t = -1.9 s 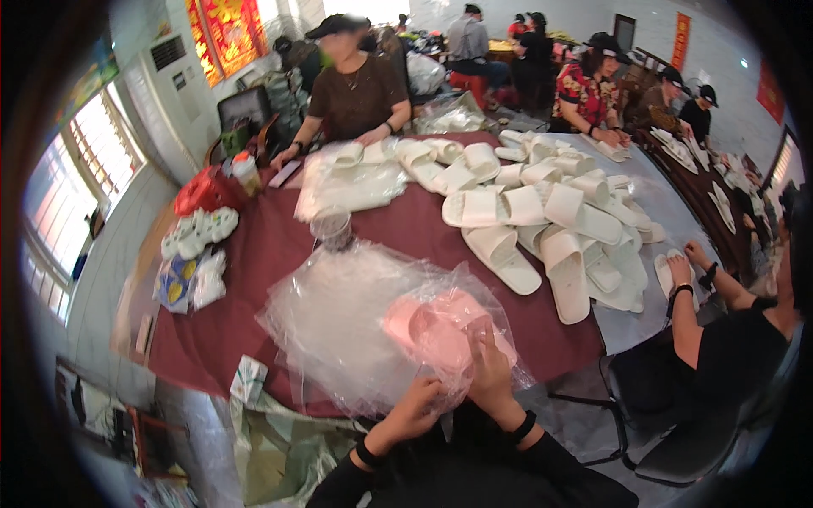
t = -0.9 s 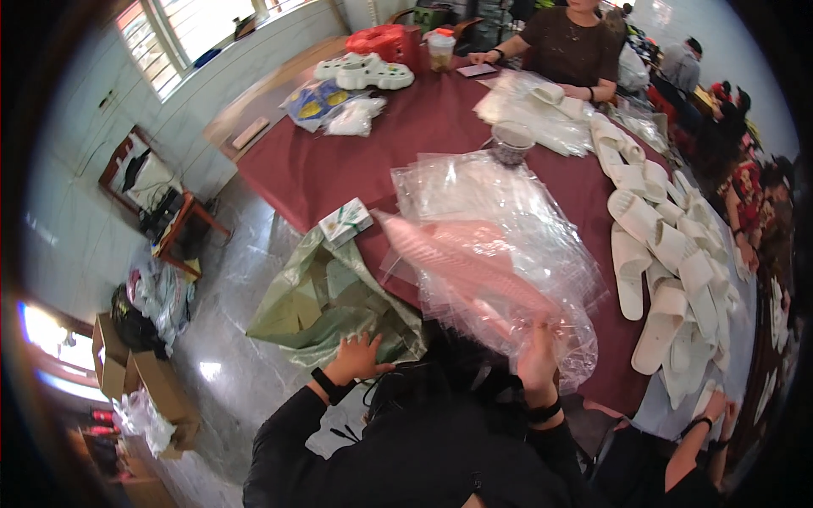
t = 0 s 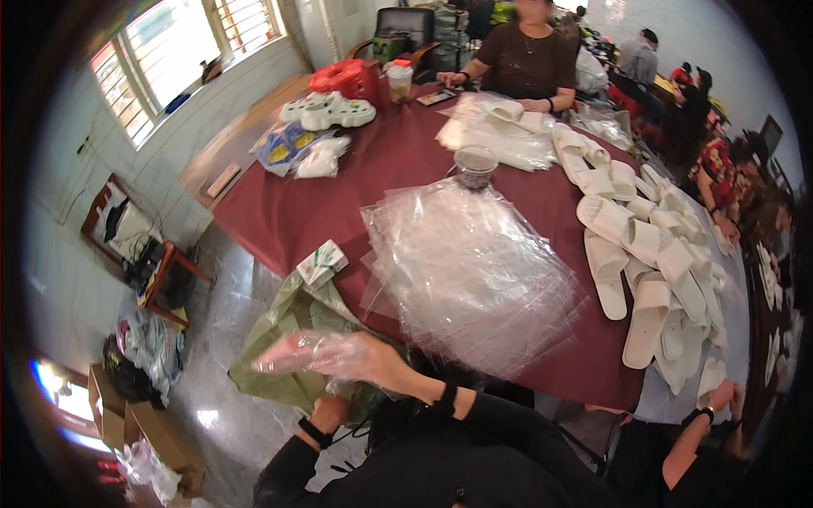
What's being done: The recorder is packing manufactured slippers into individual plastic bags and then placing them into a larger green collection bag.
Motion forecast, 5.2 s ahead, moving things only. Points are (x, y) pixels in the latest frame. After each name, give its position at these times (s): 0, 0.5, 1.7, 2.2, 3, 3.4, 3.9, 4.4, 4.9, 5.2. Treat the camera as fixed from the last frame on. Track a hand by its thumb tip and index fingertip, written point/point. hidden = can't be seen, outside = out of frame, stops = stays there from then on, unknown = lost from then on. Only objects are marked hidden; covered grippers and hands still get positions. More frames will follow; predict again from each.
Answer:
pink slippers in clear plastic bag: (311, 353) (350, 377) hidden hidden hidden hidden hidden hidden hidden hidden
green woven sack: (299, 343) (309, 350) (341, 344) stops
left hand: (346, 410)/(345, 406) (345, 417)/(340, 393) (470, 339)/(472, 311) (475, 340)/(480, 311) (459, 349)/(470, 342) (469, 342)/(477, 322) (473, 346)/(482, 327) (477, 354)/(482, 332) (481, 351)/(486, 328) (468, 337)/(476, 323)
right hand: (346, 368)/(345, 341) (402, 363)/(402, 337) (474, 337)/(484, 314) (513, 335)/(530, 317) (511, 345)/(522, 327) (505, 356)/(523, 328) (516, 349)/(518, 342) stops

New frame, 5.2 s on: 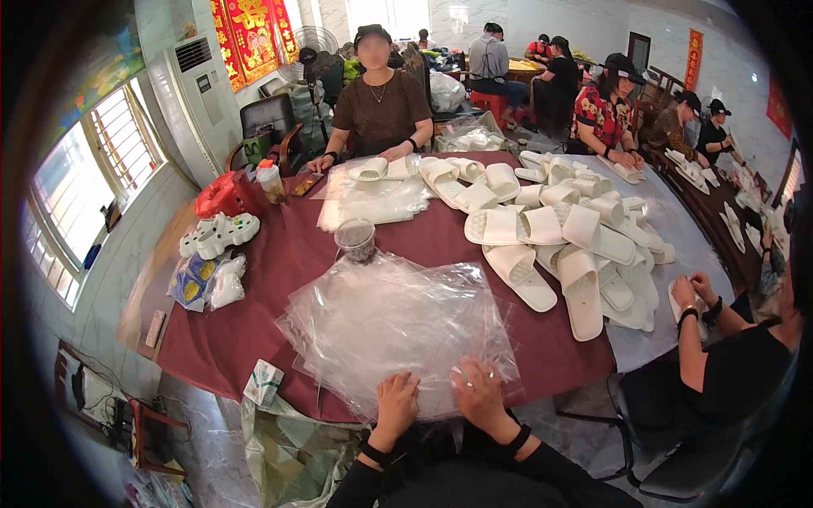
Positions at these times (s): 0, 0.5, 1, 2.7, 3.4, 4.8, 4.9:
white slipper: (582, 293) (582, 293) (582, 293) (585, 284) (596, 278) (499, 327) (499, 327)
right hand: (463, 382)/(464, 374) (432, 418)/(424, 393) (468, 387)/(465, 380) (600, 262)/(596, 256) (622, 253)/(612, 244) (513, 288)/(505, 287) (517, 283)/(510, 279)

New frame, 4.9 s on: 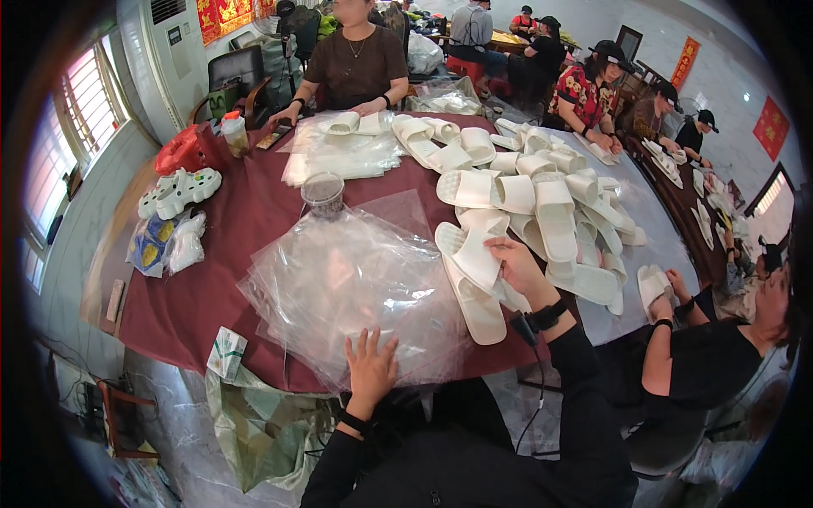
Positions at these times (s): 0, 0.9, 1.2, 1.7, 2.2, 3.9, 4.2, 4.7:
white slipper: (478, 302) (478, 302) (478, 302) (478, 302) (474, 280) (481, 309) stops
white slipper: (480, 263) (432, 285) (428, 287) (415, 304) (421, 298) stops
left hand: (393, 359)/(395, 339) (395, 353)/(391, 317) (378, 325)/(369, 293) (375, 332)/(359, 303) (393, 354)/(383, 324) stops
right hand: (492, 248)/(484, 243) (460, 271)/(452, 257) (458, 279)/(447, 263) (411, 317)/(414, 291) (436, 310)/(433, 289) unknown

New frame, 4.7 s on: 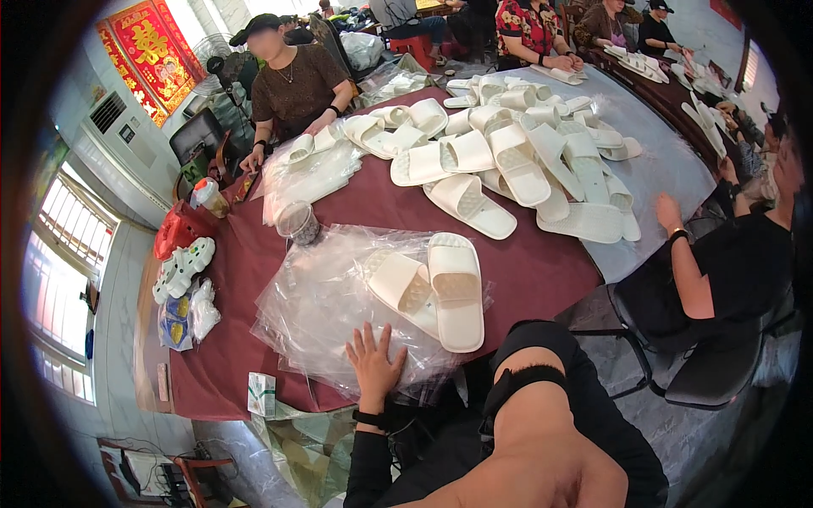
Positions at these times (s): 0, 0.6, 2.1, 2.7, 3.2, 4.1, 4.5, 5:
white slipper: (456, 291) (456, 291) (456, 291) (456, 291) (487, 279) (523, 327) (494, 354) (464, 368)
white slipper: (404, 290) (404, 290) (416, 295) (444, 309) (441, 309) (476, 356) (464, 377) (454, 391)
clear plastic bag: hidden hidden (361, 305) (361, 305) (361, 305) (365, 300) (371, 296) (386, 292)

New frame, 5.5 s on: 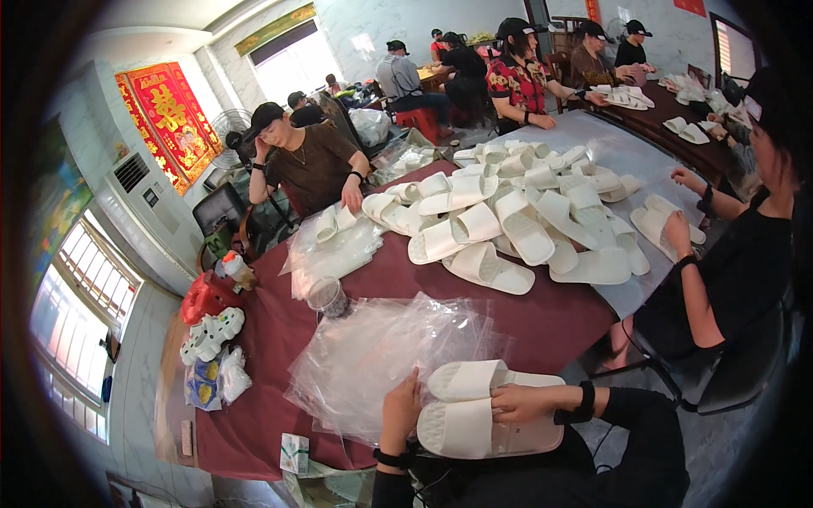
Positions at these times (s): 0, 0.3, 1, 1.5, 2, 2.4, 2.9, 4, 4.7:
white slipper: (493, 381) (507, 370) (508, 366) (507, 355) (497, 338) (493, 344) (474, 342) (448, 361) (441, 352)
white slipper: (489, 429) (492, 417) (483, 410) (467, 389) (448, 382) (443, 384) (426, 377) (402, 359) (409, 341)
clear plastic bag: (413, 358) (415, 362) (452, 361) (468, 356) (459, 354) (451, 359) (440, 357) (419, 353) (427, 348)
left hand: (419, 385)/(417, 370) (434, 389)/(431, 371) (454, 396)/(457, 371) (481, 415)/(500, 395) (434, 411)/(415, 383) (427, 409)/(409, 393) (418, 408)/(420, 400) (387, 418)/(397, 401) (424, 399)/(416, 390)
right hand: (494, 423)/(477, 417) (496, 416)/(490, 409) (486, 415)/(490, 403) (472, 405)/(476, 392) (457, 383)/(464, 378) (449, 381)/(457, 376) (431, 387)/(433, 362) (465, 427)/(447, 390) (460, 418)/(449, 392)

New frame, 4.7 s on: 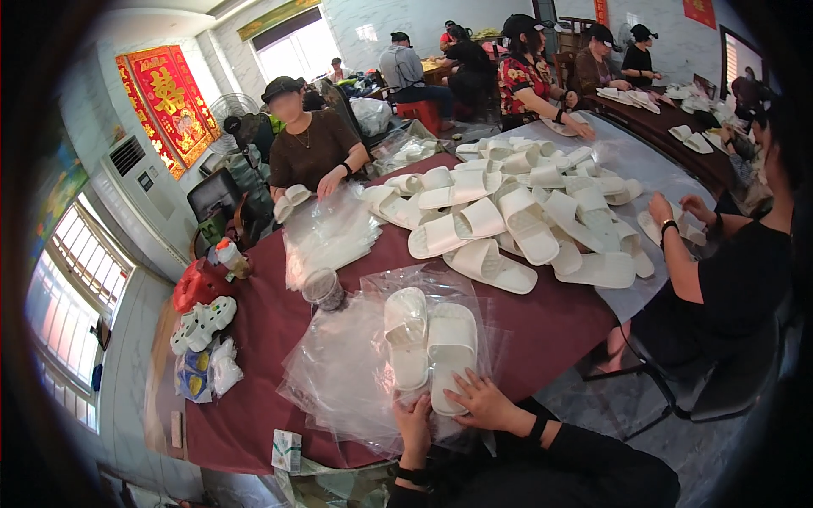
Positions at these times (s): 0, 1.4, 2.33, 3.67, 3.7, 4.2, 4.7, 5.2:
white slipper: (452, 356) (445, 350) (441, 327) (431, 324) (430, 325) (434, 322) stops
white slipper: (406, 338) (401, 339) (399, 355) (397, 359) (396, 360) (398, 356) (400, 358) (398, 350)
left hand: (420, 398)/(412, 388) (415, 402)/(421, 409) (426, 407)/(432, 408) (427, 408)/(434, 414) (428, 409)/(434, 414) (435, 411)/(440, 411) (441, 414)/(445, 414) (444, 413)/(446, 412)
right hand: (457, 417)/(446, 391) (452, 413)/(450, 376) (453, 382)/(449, 367) (434, 392)/(432, 381) (433, 391)/(431, 380) (419, 400)/(412, 378) (431, 403)/(415, 381) (425, 392)/(413, 375)

